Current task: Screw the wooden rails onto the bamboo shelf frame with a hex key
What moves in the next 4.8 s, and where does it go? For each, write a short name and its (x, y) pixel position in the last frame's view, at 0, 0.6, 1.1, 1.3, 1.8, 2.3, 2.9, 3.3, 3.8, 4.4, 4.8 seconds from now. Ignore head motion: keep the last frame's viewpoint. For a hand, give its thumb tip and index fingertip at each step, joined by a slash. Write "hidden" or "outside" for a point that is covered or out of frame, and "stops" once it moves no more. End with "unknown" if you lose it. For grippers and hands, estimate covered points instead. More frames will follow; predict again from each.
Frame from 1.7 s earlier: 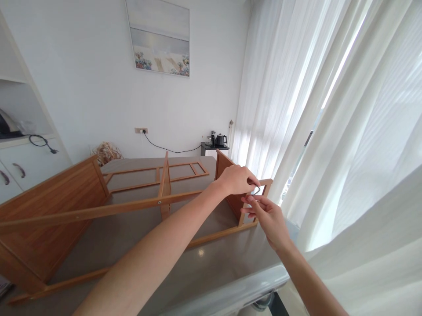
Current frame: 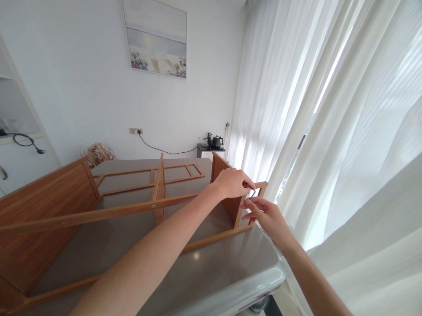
right hand: (247, 200)/(244, 206) (247, 202)/(245, 206) (250, 201)/(248, 206) (257, 201)/(254, 207) (246, 198)/(241, 203) (249, 203)/(247, 207) (254, 201)/(252, 207) (246, 197)/(242, 202) (245, 202)/(242, 209) (254, 201)/(251, 207) (259, 201)/(256, 208)

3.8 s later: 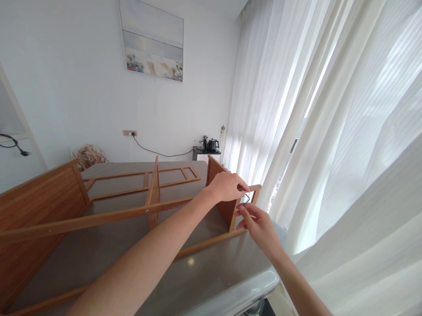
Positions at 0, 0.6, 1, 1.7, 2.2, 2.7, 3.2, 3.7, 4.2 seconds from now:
right hand: (239, 205)/(237, 212) (248, 204)/(246, 209) (253, 203)/(250, 210) (244, 199)/(239, 206) (243, 201)/(240, 209) (247, 202)/(246, 209) (259, 204)/(257, 209) (256, 204)/(255, 209) (265, 207)/(257, 206)

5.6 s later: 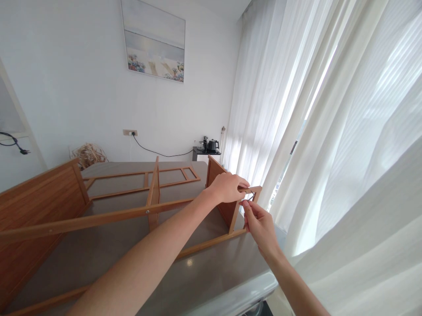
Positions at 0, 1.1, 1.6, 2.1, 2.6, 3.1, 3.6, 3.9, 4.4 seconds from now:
right hand: (244, 203)/(240, 208) (262, 205)/(257, 209) (264, 208)/(257, 207) (268, 209)/(258, 204) (244, 205)/(242, 213) (242, 201)/(237, 209) (247, 204)/(245, 212) (249, 205)/(246, 211) (271, 211)/(259, 205)

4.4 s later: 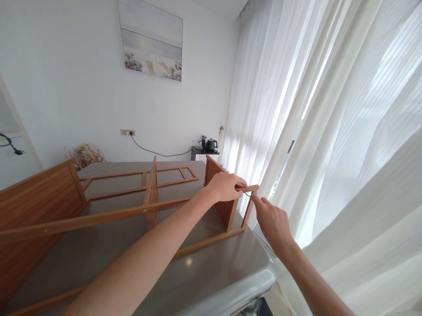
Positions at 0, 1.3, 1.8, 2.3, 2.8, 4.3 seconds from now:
right hand: (268, 209)/(256, 204) (239, 202)/(235, 210) (246, 205)/(245, 212) (248, 204)/(245, 209) (265, 207)/(254, 203) (247, 203)/(245, 210)

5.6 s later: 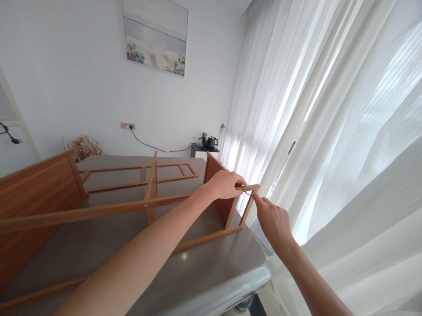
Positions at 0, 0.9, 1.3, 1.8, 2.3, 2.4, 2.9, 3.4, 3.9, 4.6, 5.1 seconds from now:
right hand: (267, 208)/(255, 200) (238, 203)/(234, 209) (245, 201)/(241, 207) (249, 202)/(245, 206) (238, 200)/(237, 209) (237, 199)/(233, 206) (237, 200)/(232, 205) (241, 201)/(239, 209) (245, 201)/(244, 209) (236, 201)/(230, 206) (242, 201)/(241, 212)

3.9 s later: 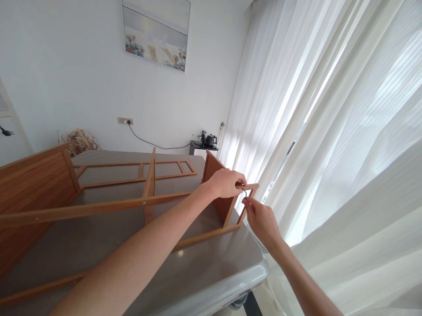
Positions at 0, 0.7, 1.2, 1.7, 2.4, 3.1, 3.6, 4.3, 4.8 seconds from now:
right hand: (245, 201)/(243, 208) (237, 201)/(230, 205) (242, 200)/(241, 211) (245, 201)/(244, 210) (239, 202)/(235, 207) (254, 202)/(251, 208) (238, 201)/(235, 209) (253, 203)/(249, 206) (242, 200)/(241, 209)

